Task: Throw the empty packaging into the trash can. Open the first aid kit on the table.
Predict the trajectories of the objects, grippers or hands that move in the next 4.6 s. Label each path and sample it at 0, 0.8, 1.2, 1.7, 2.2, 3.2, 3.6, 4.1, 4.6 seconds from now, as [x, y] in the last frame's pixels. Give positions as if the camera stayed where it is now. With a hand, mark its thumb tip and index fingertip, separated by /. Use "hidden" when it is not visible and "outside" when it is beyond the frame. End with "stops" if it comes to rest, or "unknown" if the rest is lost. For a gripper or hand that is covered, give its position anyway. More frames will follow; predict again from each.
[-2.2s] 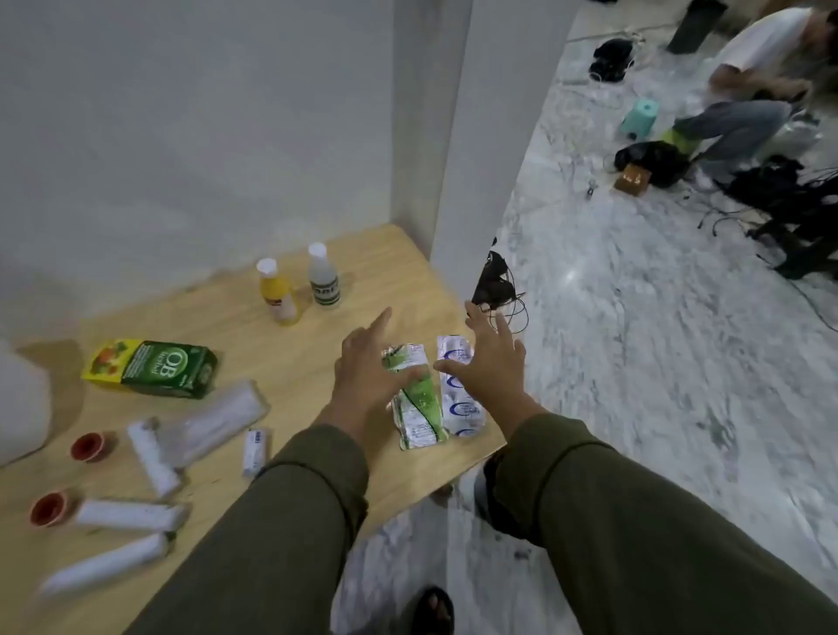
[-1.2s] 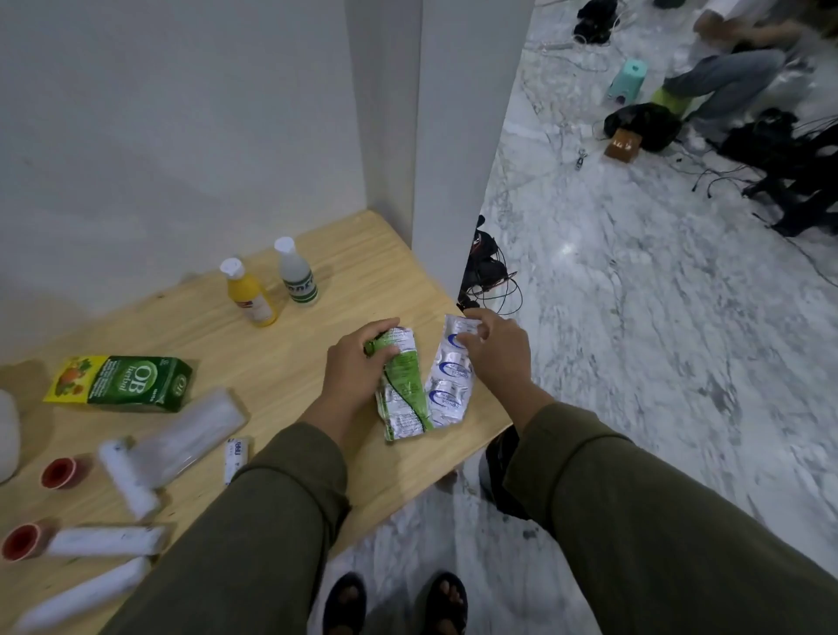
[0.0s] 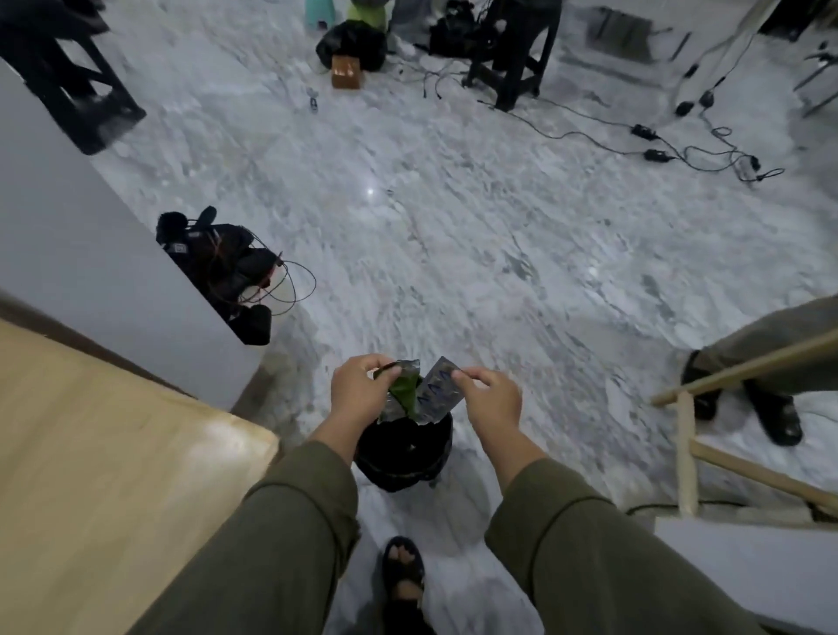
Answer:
silver and blue pill strip: [439, 390] [397, 439] [397, 439] hidden hidden hidden hidden hidden hidden
left hand: [398, 365]/[397, 370] [395, 360]/[365, 321] [300, 304]/[251, 238] unknown
right hand: [454, 366]/[455, 375] [428, 358]/[448, 331] [351, 291]/[385, 250] outside unknown

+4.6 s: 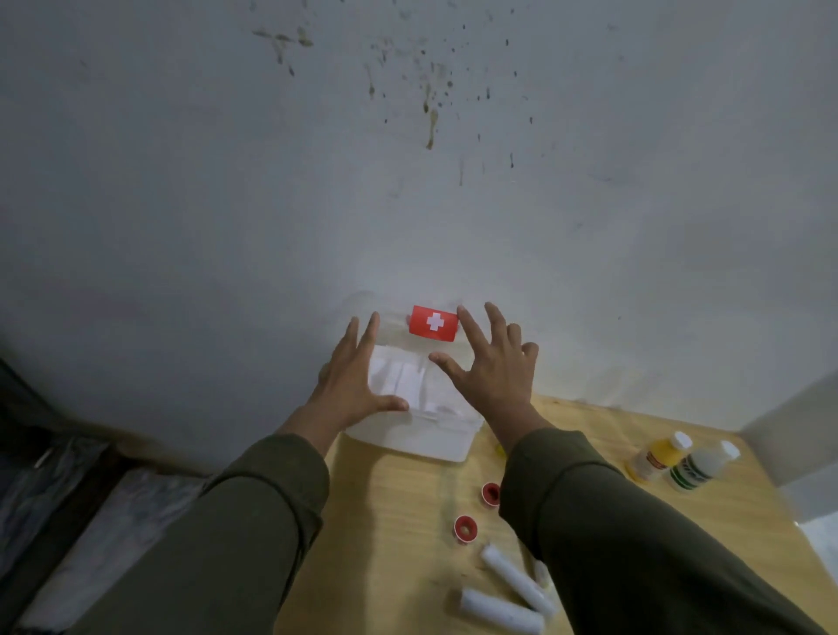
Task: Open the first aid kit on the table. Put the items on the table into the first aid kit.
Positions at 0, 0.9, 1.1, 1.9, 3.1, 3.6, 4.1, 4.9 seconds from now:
green and yellow medicine box: [537, 455] [537, 455] [537, 455] [537, 455] [537, 455] [556, 443] [522, 390] [436, 410]
left hand: [412, 401]/[373, 313] [380, 428]/[379, 407] [370, 428]/[369, 414] [379, 403]/[375, 372] [449, 455]/[435, 416] [450, 456]/[434, 416] [417, 422]/[394, 374] [400, 434]/[375, 374]
right hand: [435, 350]/[464, 304] [423, 350]/[459, 279] [432, 321]/[454, 275] [457, 330]/[478, 287] [546, 491]/[568, 434] [550, 448]/[587, 390] [520, 394]/[573, 318] [434, 432]/[444, 351]

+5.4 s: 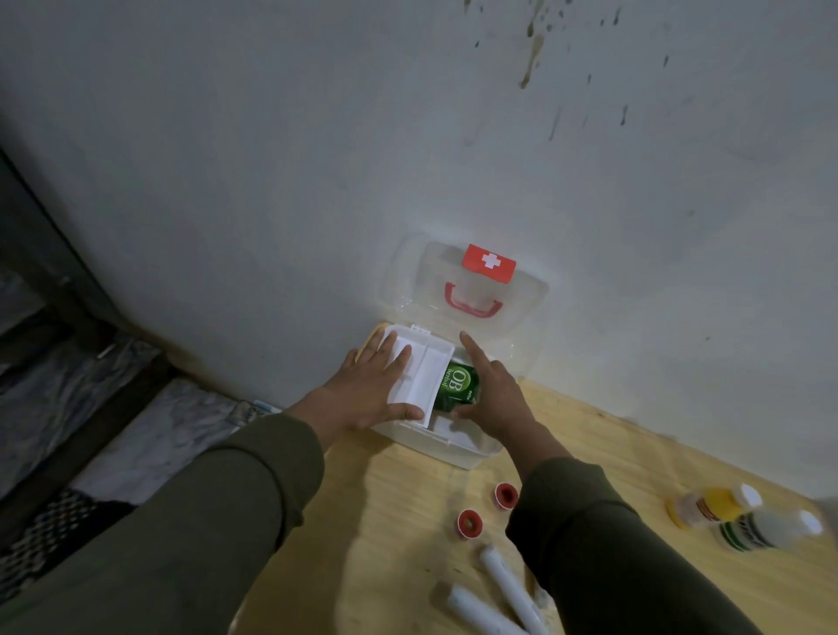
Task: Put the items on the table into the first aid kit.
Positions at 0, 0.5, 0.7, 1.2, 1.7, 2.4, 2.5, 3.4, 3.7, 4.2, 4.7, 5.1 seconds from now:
translucent flat plastic pack: [576, 560] [576, 560] [576, 560] [576, 560] [576, 560] [576, 560] [576, 560] [576, 560] [577, 556] [605, 522] [564, 425] [500, 412]
left hand: [419, 411]/[408, 343] [418, 412]/[409, 344] [417, 412]/[408, 343] [417, 412]/[410, 344] [418, 412]/[409, 345] [442, 401]/[435, 336] [462, 404]/[459, 339] [507, 477]/[512, 409] [505, 479]/[512, 410] [504, 478]/[511, 408] [447, 428]/[435, 353] [424, 424]/[409, 349]
right hand: [449, 414]/[462, 334] [448, 411]/[462, 345] [448, 401]/[463, 349] [462, 385]/[481, 337] [434, 365]/[466, 329] [476, 360]/[506, 328] [497, 367]/[532, 333] [586, 600]/[614, 517] [594, 602]/[603, 527] [606, 558]/[645, 497] [553, 442]/[607, 394] [483, 429]/[518, 388]

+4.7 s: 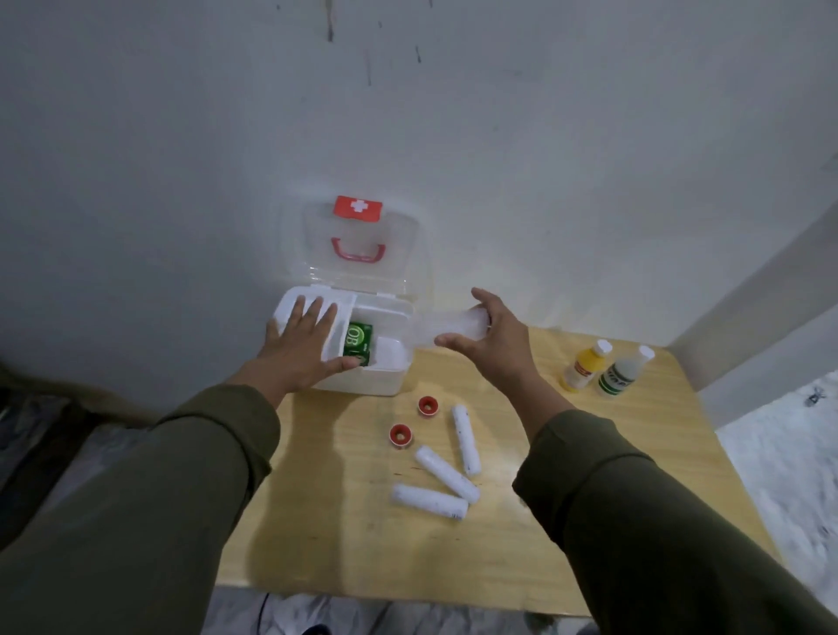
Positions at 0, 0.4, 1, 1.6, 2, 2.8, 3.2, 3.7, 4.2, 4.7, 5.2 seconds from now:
translucent flat plastic pack: [449, 326] [399, 334] [370, 350] [367, 354] [364, 357] [357, 363] stops
yellow bottle with white cap: [587, 364] [587, 364] [587, 364] [587, 364] [587, 364] [587, 364] [587, 364] [587, 364] [587, 364] [588, 369] [562, 351]
white bottle with green label: [625, 372] [625, 372] [625, 372] [625, 372] [625, 372] [625, 372] [625, 372] [625, 372] [625, 372] [622, 368] [605, 359]
left hand: [356, 357]/[333, 300] [337, 361]/[312, 304] [335, 363]/[309, 305] [336, 364]/[309, 305] [336, 364]/[310, 305] [338, 347]/[315, 293] [428, 325]/[425, 268] [570, 364]/[575, 314] [599, 360]/[613, 339] [598, 351]/[612, 334] [569, 331]/[584, 312]
right hand: [436, 337]/[473, 290] [384, 347]/[409, 309] [350, 357]/[363, 317] [368, 293]/[362, 301] [331, 326]/[332, 307] [351, 314]/[357, 280] [457, 309]/[468, 268] [617, 374]/[638, 339] [639, 378]/[645, 350] [635, 360]/[639, 348] [613, 348]/[618, 337]

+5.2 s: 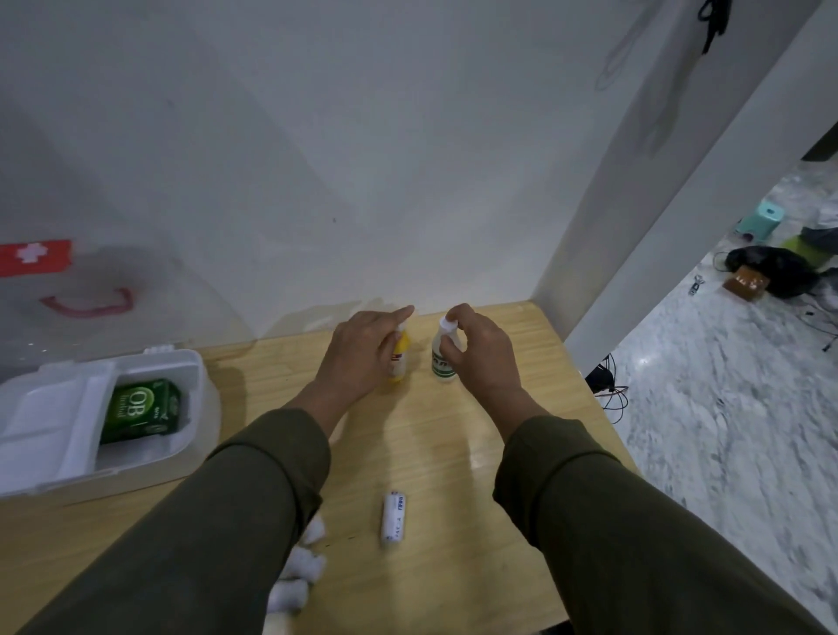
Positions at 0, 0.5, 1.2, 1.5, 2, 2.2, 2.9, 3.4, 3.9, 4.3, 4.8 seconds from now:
yellow bottle with white cap: [397, 354] [233, 332] [103, 361] [132, 366] [157, 366] [163, 373] [168, 379] [170, 370] stops
white bottle with green label: [445, 350] [289, 328] [122, 365] [142, 388] [151, 401] [157, 404] [164, 415] [172, 403] stops
left hand: [393, 331]/[407, 303] [214, 309]/[225, 282] [70, 337]/[83, 319] [114, 351]/[118, 336] [136, 348]/[138, 335] [142, 362]/[145, 348] [139, 379]/[160, 352] [108, 380]/[123, 344] [157, 423]/[156, 379] [291, 492]/[281, 447] [270, 543]/[226, 505]
right hand: [446, 337]/[449, 322] [283, 309]/[289, 293] [107, 345]/[120, 322] [132, 369]/[145, 348] [141, 376]/[156, 355] [146, 383]/[161, 363] [161, 404]/[169, 381] [156, 408]/[168, 363] [254, 457]/[263, 397] [351, 514]/[357, 459] [314, 530]/[315, 475]

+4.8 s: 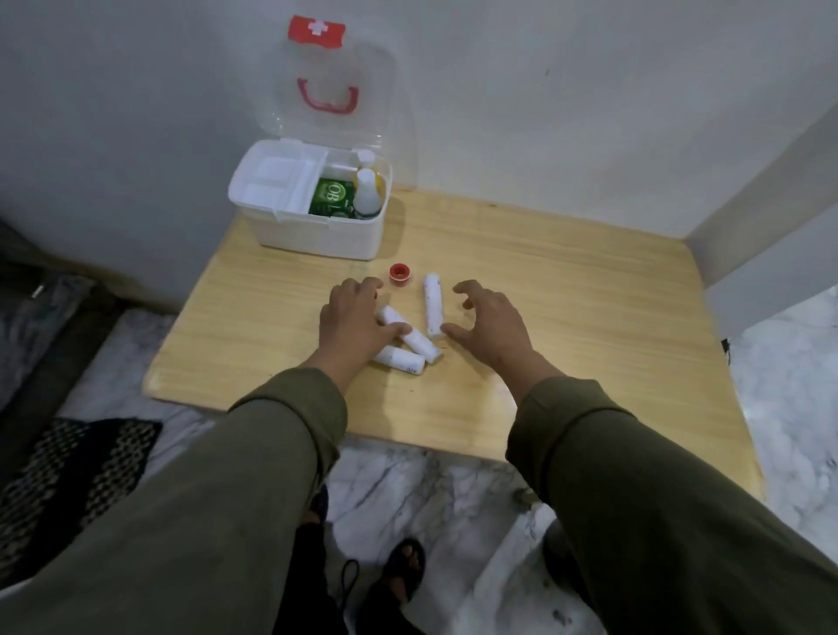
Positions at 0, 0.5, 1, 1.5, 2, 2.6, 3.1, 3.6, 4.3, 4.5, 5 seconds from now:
white bandage roll: [411, 335] [408, 337] [413, 330] [403, 259] [329, 163] [345, 193] [348, 209] [346, 210] [334, 201] stops
white bandage roll: [433, 305] [430, 306] [441, 301] [433, 248] [377, 171] [365, 187] [366, 195] [361, 213] stops
left hand: [408, 323]/[381, 286] [404, 324]/[385, 296] [398, 321]/[390, 308] [387, 245]/[392, 229] [318, 133]/[319, 112] [342, 171]/[347, 161] [345, 204]/[347, 196] [340, 206]/[345, 202] [333, 202]/[338, 173] [331, 204]/[324, 178] [359, 279]/[337, 251]
right hand: [444, 326]/[454, 289] [415, 306]/[432, 274] [436, 296]/[435, 265] [435, 244]/[434, 212] [375, 158]/[386, 127] [360, 178]/[370, 151] [363, 189]/[371, 168] [364, 204]/[370, 207] [365, 215]/[378, 183] [377, 230]/[392, 196] [392, 285]/[400, 261]

